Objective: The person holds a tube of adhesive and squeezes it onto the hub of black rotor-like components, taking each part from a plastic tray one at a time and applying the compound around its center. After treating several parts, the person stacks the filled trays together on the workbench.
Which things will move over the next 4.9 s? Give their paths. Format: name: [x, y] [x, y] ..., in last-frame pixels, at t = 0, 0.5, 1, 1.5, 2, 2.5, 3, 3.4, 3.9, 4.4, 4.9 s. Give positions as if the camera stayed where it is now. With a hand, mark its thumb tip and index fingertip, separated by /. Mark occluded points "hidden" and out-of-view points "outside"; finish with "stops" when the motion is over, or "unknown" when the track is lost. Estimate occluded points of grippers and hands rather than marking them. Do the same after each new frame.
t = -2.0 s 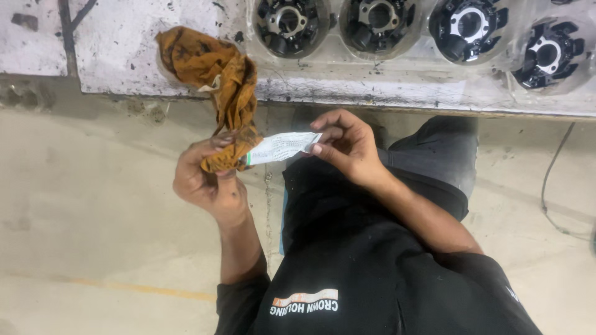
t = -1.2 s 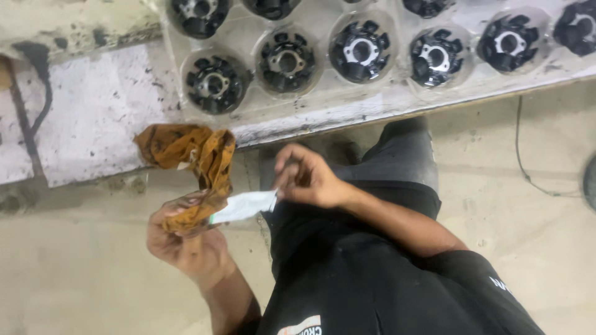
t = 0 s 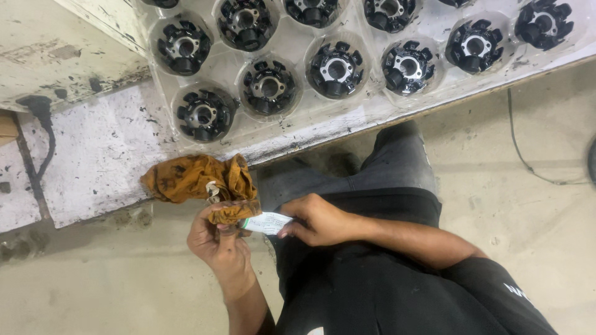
stained orange rag: [210, 184] [205, 192] [210, 193] [210, 192] [215, 196] [233, 190] [239, 189] [249, 185] [260, 184] [256, 190] [244, 201]
white and blue adhesive tube: [265, 223] [265, 229] [272, 228] [266, 232] [269, 233] [286, 224] [291, 224] [301, 220] [307, 219] [303, 223] [291, 228]
left hand: [224, 220]/[222, 209] [218, 232]/[218, 219] [226, 228]/[227, 214] [224, 231]/[228, 216] [226, 232]/[227, 216] [249, 225]/[247, 209] [255, 220]/[253, 207] [263, 215]/[260, 202] [274, 212]/[271, 201] [268, 216]/[266, 204] [261, 219]/[258, 208]
right hand: [286, 231]/[282, 226] [289, 225]/[296, 229] [289, 241]/[286, 229] [288, 239]/[292, 235] [292, 240]/[291, 236] [296, 235]/[297, 227] [305, 234]/[301, 235] [317, 223]/[324, 226] [316, 235]/[316, 229] [324, 225]/[322, 226] [300, 238]/[307, 231]

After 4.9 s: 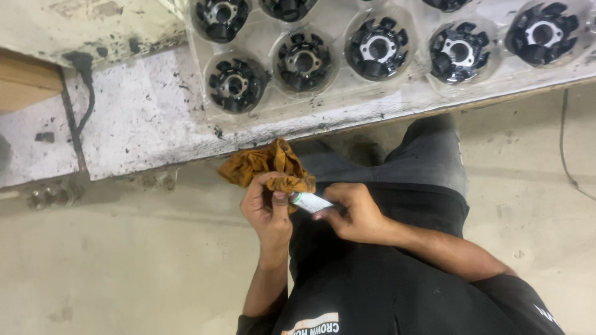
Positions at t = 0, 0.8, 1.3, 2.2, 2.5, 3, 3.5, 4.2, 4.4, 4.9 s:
stained orange rag: [268, 167] [276, 185] [275, 189] [286, 185] [282, 185] [281, 174] [268, 173] [285, 187] [305, 183] [314, 183]
white and blue adhesive tube: [310, 202] [300, 207] [300, 212] [308, 205] [306, 205] [302, 197] [289, 204] [302, 213] [316, 207] [322, 210]
left hand: [282, 187]/[280, 177] [271, 192]/[270, 182] [267, 195]/[268, 185] [280, 191]/[280, 180] [277, 189]/[277, 180] [272, 179]/[272, 170] [247, 173]/[258, 162] [267, 197]/[278, 178] [294, 199]/[294, 176] [306, 197]/[304, 179]
right hand: [316, 214]/[325, 209] [307, 220]/[304, 213] [314, 217]/[311, 215] [312, 219]/[310, 217] [312, 215]/[304, 215] [313, 202]/[301, 205] [311, 237]/[308, 224] [318, 214]/[336, 216] [324, 210]/[331, 195] [329, 217]/[320, 211]

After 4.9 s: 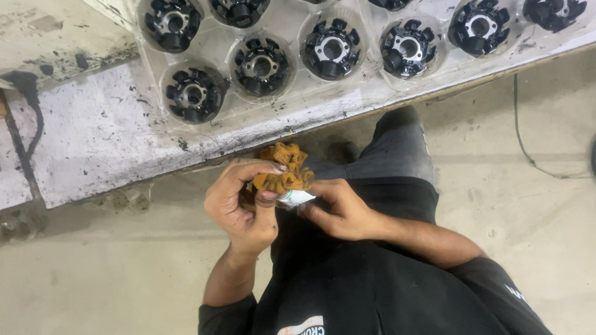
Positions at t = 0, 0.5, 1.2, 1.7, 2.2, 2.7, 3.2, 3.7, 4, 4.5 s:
stained orange rag: [282, 169] [277, 180] [278, 182] [270, 180] [241, 185] [258, 218] [228, 207] [227, 208] [216, 213] [171, 221]
white and blue adhesive tube: [295, 198] [293, 208] [289, 218] [287, 215] [275, 212] [275, 253] [262, 237] [276, 207] [267, 210] [226, 207]
left hand: [275, 183]/[273, 168] [263, 191]/[263, 174] [247, 194]/[251, 174] [246, 192]/[251, 173] [229, 166]/[236, 162] [247, 188]/[259, 184] [210, 213]/[219, 194] [234, 210]/[227, 204] [223, 214]/[217, 208] [184, 215]/[176, 212]
right hand: [304, 207]/[295, 202] [313, 213]/[294, 216] [313, 232]/[308, 223] [317, 226]/[302, 216] [294, 246]/[292, 231] [283, 293]/[264, 289] [281, 270]/[279, 239] [284, 214]/[287, 195] [272, 217]/[268, 197] [234, 212]/[221, 197]

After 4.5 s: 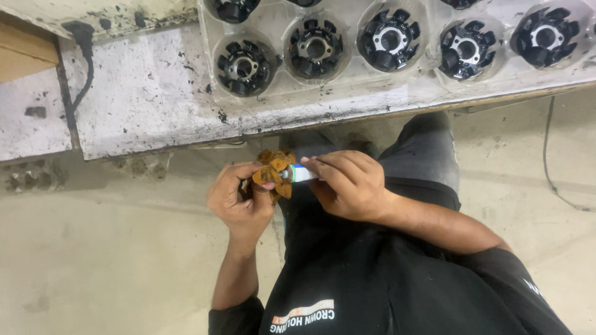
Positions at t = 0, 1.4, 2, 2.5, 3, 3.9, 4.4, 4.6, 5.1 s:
stained orange rag: [273, 173] [106, 21] [103, 36] stops
white and blue adhesive tube: [305, 172] outside outside outside outside hidden hidden outside [373, 58]
clear plastic tray of black rotors: [315, 45] [315, 45] outside outside outside outside outside stops
black rotor with metal hub: hidden hidden hidden hidden [243, 16] [243, 16] [243, 16] [243, 16] [247, 68]
left hand: [262, 175]/[260, 170] [175, 40]/[141, 33] [314, 59]/[296, 68] [306, 0]/outside outside outside [277, 39]/[272, 20] [261, 36]/[240, 17] [242, 67]/[215, 30]
right hand: [311, 179]/[307, 161] outside unknown

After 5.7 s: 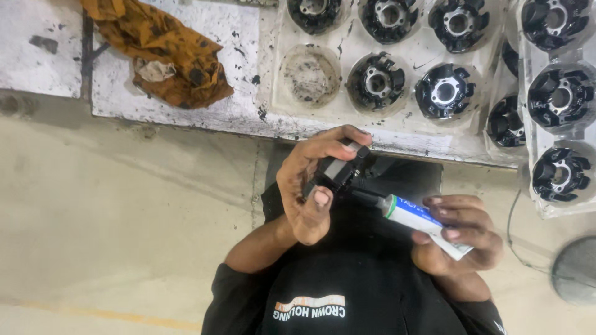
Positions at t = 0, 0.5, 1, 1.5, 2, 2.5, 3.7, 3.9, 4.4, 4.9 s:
white and blue adhesive tube: [417, 220] [403, 221] [406, 223] [409, 225] [412, 218] [408, 219] [446, 172] [453, 179] [413, 215] [405, 223]
black rotor with metal hub: [337, 170] [344, 170] [345, 166] [347, 161] [342, 162] [341, 162] [313, 75] stops
black rotor with metal hub: [314, 9] [314, 9] hidden hidden hidden hidden [331, 9] [352, 69] [354, 159] [356, 158]
left hand: [325, 192]/[345, 155] [339, 188]/[355, 153] [336, 180]/[354, 148] [321, 168]/[346, 141] [300, 149]/[340, 129] [302, 145]/[341, 129] [353, 12]/outside [344, 98]/[339, 77] [310, 160]/[351, 139] [327, 173]/[361, 155]
right hand: [418, 230]/[453, 227] [397, 229]/[422, 242] [393, 246]/[421, 250] [400, 239]/[424, 248] [411, 226]/[437, 244] [403, 227]/[428, 244] [460, 182]/[471, 174] [457, 194]/[480, 183] [412, 222]/[443, 228] [394, 230]/[420, 236]

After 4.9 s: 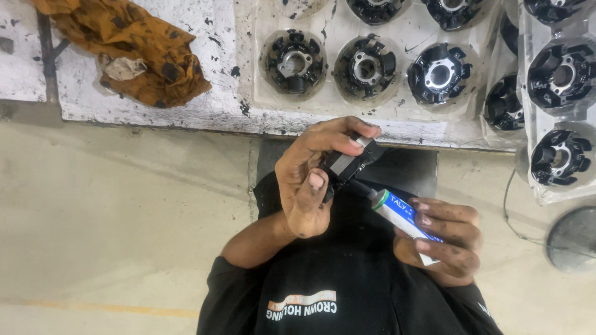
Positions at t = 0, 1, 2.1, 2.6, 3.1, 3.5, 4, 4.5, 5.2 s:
white and blue adhesive tube: [402, 217] [410, 216] [439, 208] [438, 198] [448, 199] [437, 199] [405, 221] [401, 218] [415, 219]
black rotor with metal hub: [346, 165] [324, 159] [319, 89] [309, 40] [302, 6] stops
black rotor with metal hub: [375, 6] [375, 6] [375, 6] [375, 6] [386, 46] [406, 117] [371, 170] [369, 165] [359, 154]
left hand: [316, 176]/[353, 152] [280, 152]/[320, 127] [269, 73]/[303, 57] unknown
right hand: [391, 224]/[418, 230] [405, 220]/[435, 239] [445, 225]/[455, 235] [443, 207]/[472, 213] [457, 209]/[477, 211] [436, 218]/[467, 217] [396, 225]/[429, 240] [389, 224]/[412, 240] [414, 226]/[440, 246]

